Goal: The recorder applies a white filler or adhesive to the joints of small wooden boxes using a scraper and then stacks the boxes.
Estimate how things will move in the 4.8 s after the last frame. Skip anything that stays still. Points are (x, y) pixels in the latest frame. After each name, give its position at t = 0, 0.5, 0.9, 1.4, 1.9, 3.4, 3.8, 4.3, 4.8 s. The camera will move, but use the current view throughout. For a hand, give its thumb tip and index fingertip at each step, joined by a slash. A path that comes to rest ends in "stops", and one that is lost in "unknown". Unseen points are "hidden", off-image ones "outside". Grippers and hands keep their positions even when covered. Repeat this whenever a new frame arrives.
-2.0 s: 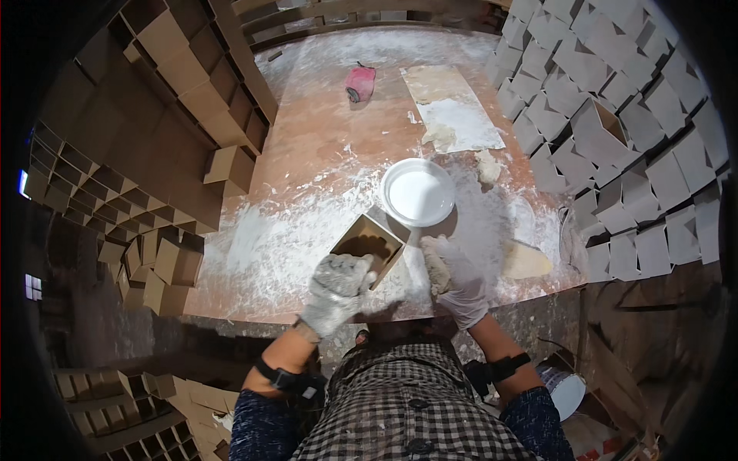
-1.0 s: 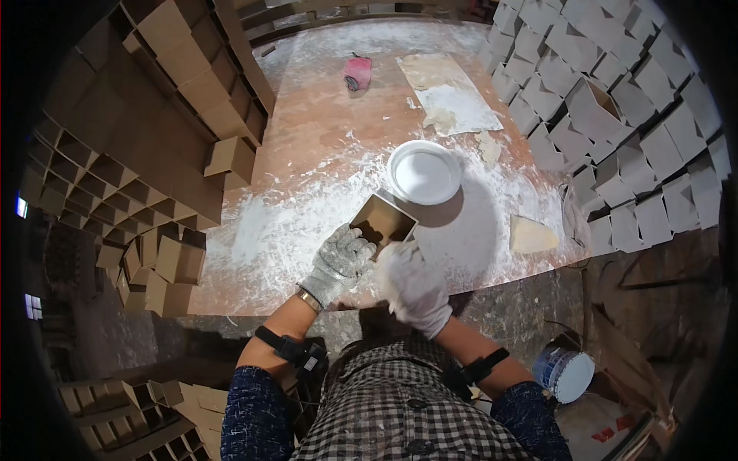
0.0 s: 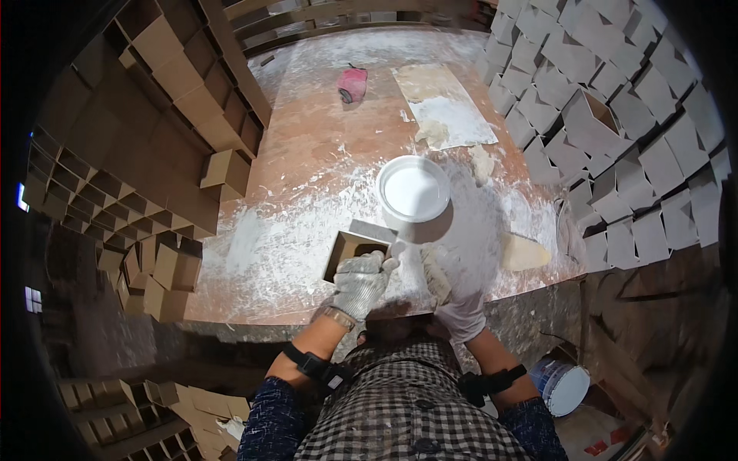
small open wooden box: (356, 258) (370, 266) (366, 267) (367, 265) (369, 263) (357, 281) (388, 265) (404, 265) (405, 270)
paste-soaked beige applicator cloth: (436, 274) (405, 262) (406, 271) (408, 307) (397, 328) (507, 268) (481, 229) (434, 278) (433, 286)
left hand: (386, 262)/(375, 266) (383, 276)/(381, 262) (376, 274)/(381, 257) (377, 269)/(381, 261) (376, 270)/(381, 259) (362, 284)/(356, 263) (391, 288)/(387, 270) (409, 283)/(402, 265) (413, 281)/(409, 259)
right hand: (427, 287)/(431, 258) (408, 274)/(399, 255) (411, 280)/(403, 257) (408, 305)/(398, 288) (400, 334)/(388, 322) (511, 279)/(509, 260) (486, 239)/(475, 229) (433, 286)/(419, 270) (428, 284)/(424, 276)

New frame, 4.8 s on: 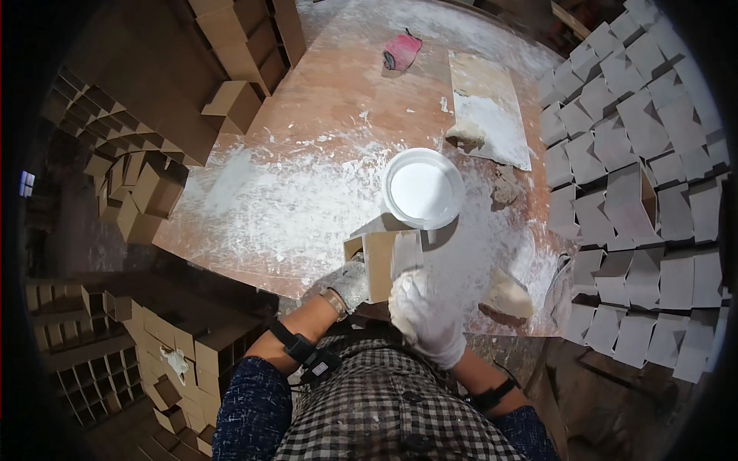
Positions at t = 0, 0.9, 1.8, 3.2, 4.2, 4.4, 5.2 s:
paste-soaked beige applicator cloth: (405, 307) (429, 208) (451, 251) (404, 245) (419, 274) (434, 323) (414, 338)
left hand: (389, 280)/(394, 256) (397, 286)/(393, 260) (397, 281)/(395, 256) (398, 271)/(396, 248) (389, 265)/(392, 247) (388, 269)/(389, 252) (389, 257)/(395, 246)
right hand: (400, 302)/(399, 293) (423, 211)/(418, 205) (446, 258)/(439, 240) (395, 266)/(395, 250) (419, 275)/(422, 251) (431, 328)/(433, 308) (407, 344)/(411, 328)

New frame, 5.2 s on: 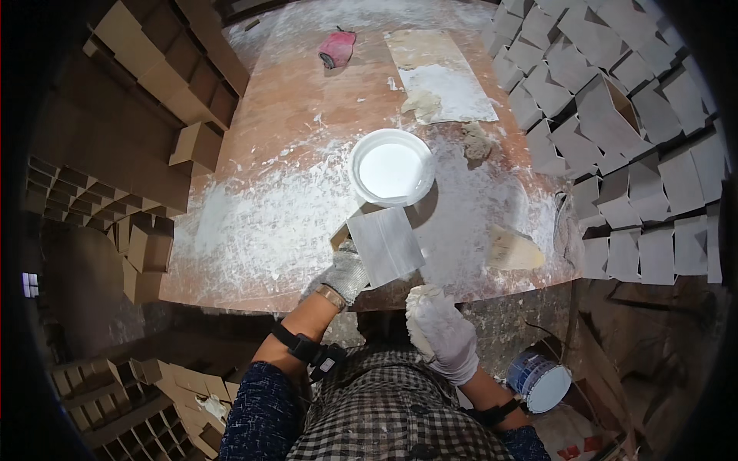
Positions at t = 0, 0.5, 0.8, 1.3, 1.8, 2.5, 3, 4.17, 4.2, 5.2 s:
small open wooden box: (381, 245) (367, 242) (385, 243) (379, 268) (380, 242) (385, 240) (382, 240) (386, 244) (386, 244) (376, 236)
paste-soaked beige applicator cloth: (421, 318) (366, 230) (404, 308) (440, 303) (398, 288) (407, 231) (391, 228) (402, 305) (407, 297) (385, 230)
left hand: (379, 247)/(383, 234) (371, 241)/(373, 229) (385, 251)/(385, 237) (369, 260)/(379, 247) (383, 257)/(386, 233) (394, 252)/(391, 238) (404, 254)/(403, 228) (387, 246)/(388, 231) stops
right hand: (417, 327)/(413, 308) (369, 245)/(363, 212) (403, 314)/(400, 292) (425, 323)/(435, 293) (392, 281)/(396, 261) (402, 247)/(401, 223) (389, 257)/(394, 220) (403, 301)/(399, 283) (410, 293)/(405, 273) (396, 242)/(393, 210)

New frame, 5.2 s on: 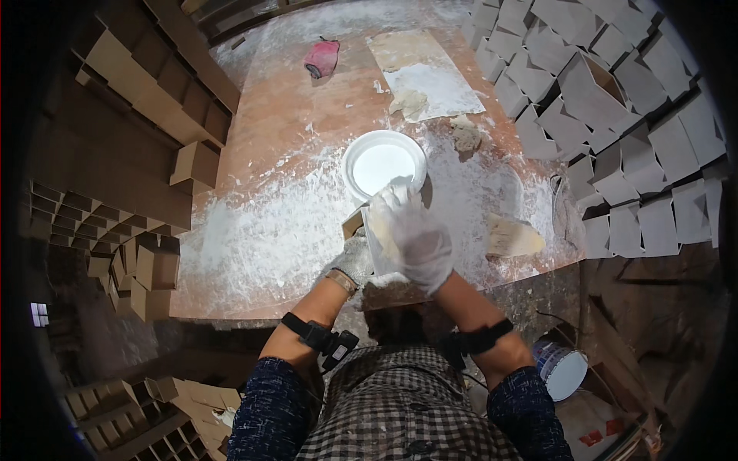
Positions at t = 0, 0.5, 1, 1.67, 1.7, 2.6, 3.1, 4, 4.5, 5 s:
paste-soaked beige applicator cloth: (384, 228) (446, 307) (399, 263) (395, 259) (393, 247) (379, 234) (366, 229) (419, 293) (370, 239) (434, 318)
left hand: (390, 243)/(393, 230) (382, 239)/(388, 228) (388, 260)/(387, 244) (396, 265)/(393, 250) (398, 265)/(395, 250) (387, 231)/(377, 223) (381, 235)/(376, 224) (394, 260)/(391, 242) (397, 247)/(392, 240) (386, 256)/(390, 242)
right hand: (395, 239)/(390, 208) (438, 322)/(437, 299) (393, 270)/(397, 251) (392, 260)/(394, 239) (392, 255)/(393, 233) (369, 249)/(367, 231) (367, 244)/(362, 225) (419, 301)/(415, 272) (379, 246)/(371, 219) (427, 329)/(428, 305)

